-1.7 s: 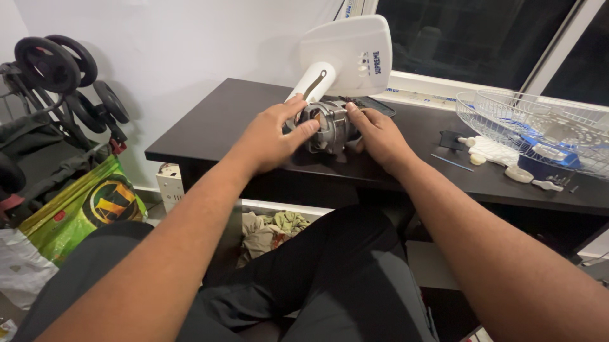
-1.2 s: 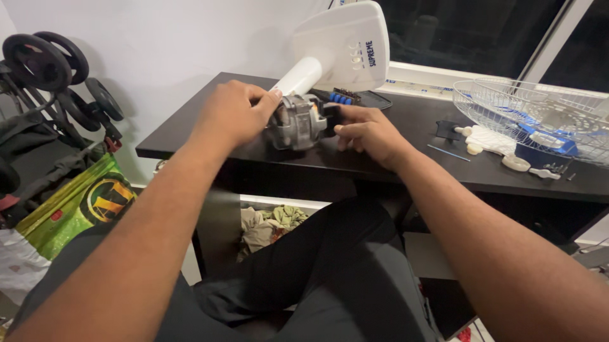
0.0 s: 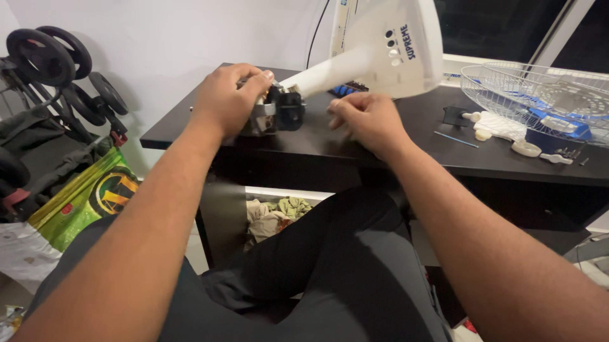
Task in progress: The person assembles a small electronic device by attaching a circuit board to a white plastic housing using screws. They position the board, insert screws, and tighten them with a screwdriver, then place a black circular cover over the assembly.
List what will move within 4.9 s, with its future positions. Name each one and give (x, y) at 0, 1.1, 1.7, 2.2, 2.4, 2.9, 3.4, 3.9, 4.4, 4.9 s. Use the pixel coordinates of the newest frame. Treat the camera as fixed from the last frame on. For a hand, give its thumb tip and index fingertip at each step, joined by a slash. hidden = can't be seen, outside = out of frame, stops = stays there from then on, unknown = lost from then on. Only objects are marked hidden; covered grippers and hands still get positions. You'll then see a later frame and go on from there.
white fan base with neck and motor: (343, 68) (343, 72) (347, 74) (343, 80) (347, 74) (341, 78) (326, 77) (275, 76) (281, 74) (295, 75)
left hand: (268, 75)/(265, 86) (235, 63)/(198, 67) (270, 113)/(224, 62) (259, 108)/(225, 53) (249, 99)/(224, 44) (246, 94)/(221, 42) (224, 40)/(242, 40) (220, 101)/(233, 80) (227, 103)/(244, 88) (245, 103)/(259, 93)
right hand: (334, 105)/(331, 113) (347, 86)/(345, 107) (349, 88)/(348, 107) (329, 139)/(332, 140) (316, 166)/(323, 141) (459, 95)/(433, 121) (396, 71)/(398, 70) (373, 94)/(373, 98) (335, 102)/(349, 75) (362, 88)/(368, 91)

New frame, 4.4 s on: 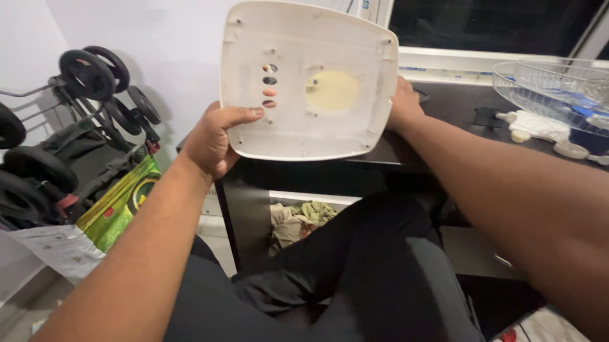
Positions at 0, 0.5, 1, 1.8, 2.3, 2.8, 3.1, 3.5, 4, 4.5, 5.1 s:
white fan base with neck and motor: (307, 82) (321, 82) (357, 77) (361, 81) (357, 69) stops
black switch assembly with blue buttons: hidden hidden (453, 93) (447, 87) (422, 98) (401, 113) (391, 123) (383, 123) (386, 123) (387, 128) (391, 128)
left hand: (256, 112)/(272, 96) (273, 111)/(286, 101) (327, 89)/(327, 83) (319, 80)/(325, 80) (322, 49)/(281, 12) (403, 118)/(392, 103) (392, 128)/(383, 114) (388, 136)/(375, 119) (383, 131)/(376, 116) (377, 137)/(373, 122) (381, 145)/(375, 118)
right hand: (360, 106)/(375, 77) (388, 91)/(394, 93) (470, 96)/(471, 96) (476, 87)/(461, 92) (446, 101)/(420, 95) (425, 126)/(413, 101) (411, 131)/(400, 109) (400, 131)/(395, 118) (413, 130)/(395, 113) (405, 138)/(391, 117) (414, 124)/(396, 115)

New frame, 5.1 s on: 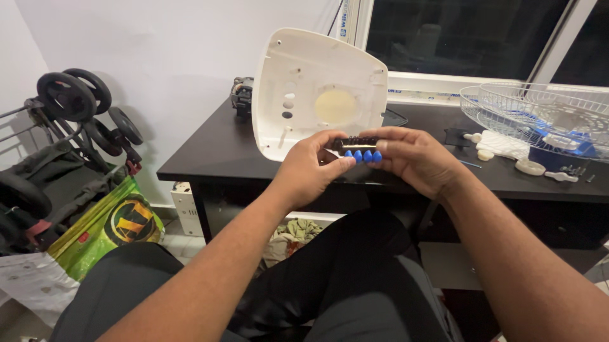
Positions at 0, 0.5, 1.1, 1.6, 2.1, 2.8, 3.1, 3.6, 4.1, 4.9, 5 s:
white fan base with neck and motor: (319, 95) (319, 95) (319, 95) (322, 105) (318, 98) (324, 97) (329, 98) (327, 101) (330, 101) (325, 98) (325, 99)
black switch assembly with blue buttons: (359, 149) (351, 151) (352, 153) (355, 140) (301, 105) (297, 105) (300, 103) (294, 112) (298, 106) (294, 109) (293, 109)
left hand: (350, 164)/(344, 140) (335, 153)/(333, 125) (309, 97)/(318, 89) (281, 94)/(291, 90) (278, 105)/(292, 104) (288, 113)/(292, 106) (300, 103)/(291, 98) (293, 108)/(288, 103) (299, 102)/(288, 98) (302, 86)/(270, 68) (301, 87)/(272, 70)
right hand: (379, 145)/(363, 137) (371, 162)/(365, 150) (365, 171)/(358, 153) (358, 149)/(358, 141) (292, 124)/(306, 114) (287, 121)/(306, 113) (293, 127)/(309, 111) (305, 143)/(301, 127) (304, 138)/(304, 124) (302, 143)/(301, 131) (301, 142)/(301, 131)

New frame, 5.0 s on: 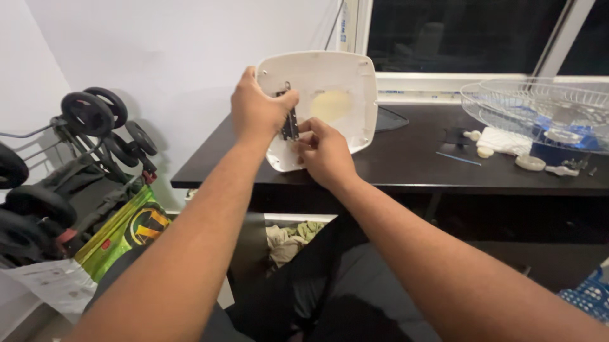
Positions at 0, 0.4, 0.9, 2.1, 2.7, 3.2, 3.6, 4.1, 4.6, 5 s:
black switch assembly with blue buttons: (289, 117) (289, 114) (289, 113) (291, 114) (294, 114) (292, 114) (292, 114) (292, 111) (292, 102) (294, 111)
left hand: (295, 96)/(268, 81) (298, 93)/(273, 85) (299, 98)/(276, 88) (297, 109)/(274, 93) (299, 109)/(271, 93) (298, 109)/(273, 92) (299, 107)/(273, 92) (297, 107)/(273, 91) (298, 108)/(294, 62) (289, 103)/(297, 79)
right hand: (298, 147)/(298, 137) (289, 144)/(297, 135) (291, 133)/(298, 137) (297, 142)/(300, 139) (299, 143)/(303, 130) (297, 144)/(302, 132) (295, 144)/(303, 144) (292, 128)/(302, 141) stops

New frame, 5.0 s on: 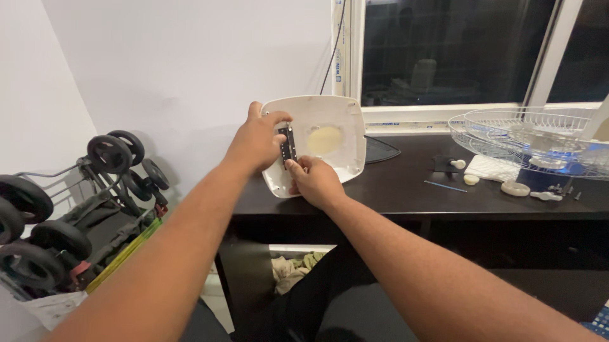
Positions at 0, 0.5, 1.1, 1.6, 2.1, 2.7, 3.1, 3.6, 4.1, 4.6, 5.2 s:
left hand: (282, 139)/(289, 119) (279, 138)/(290, 119) (267, 140)/(292, 118) (267, 139)/(294, 118) (266, 139)/(292, 123) (269, 138)/(293, 122) (275, 137)/(291, 123) (277, 142)/(287, 108) (292, 138)/(279, 134) (295, 144)/(282, 138) (296, 146)/(276, 138)
right hand: (288, 162)/(293, 174) (289, 162)/(294, 176) (290, 161)/(293, 177) (290, 161)/(294, 176) (291, 160)/(294, 176) (292, 160)/(295, 176) (291, 162)/(294, 176) (291, 161)/(295, 178) (290, 161)/(295, 178) (296, 176)/(299, 175) (300, 172)/(300, 174)

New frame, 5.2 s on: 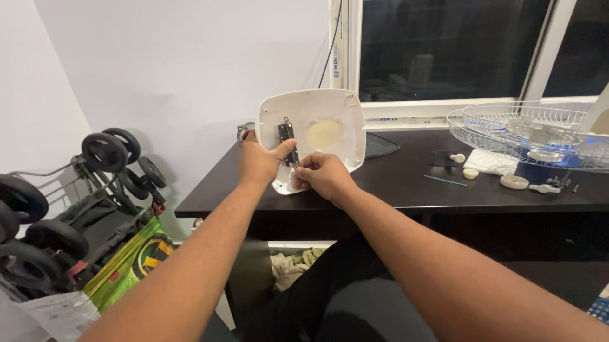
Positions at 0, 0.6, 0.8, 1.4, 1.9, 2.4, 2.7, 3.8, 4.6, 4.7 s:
small white plastic lever piece: (544, 189) (544, 189) (544, 189) (544, 189) (544, 189) (537, 184) (567, 174) (507, 182) stops
right hand: (298, 169)/(297, 171) (316, 152)/(310, 162) (347, 153)/(338, 167) (594, 178)/(607, 176) (592, 177)/(584, 173) (541, 192)/(560, 199) (568, 175)/(573, 180) (552, 189)/(560, 189) (533, 184)/(540, 187) (528, 190)/(539, 188)

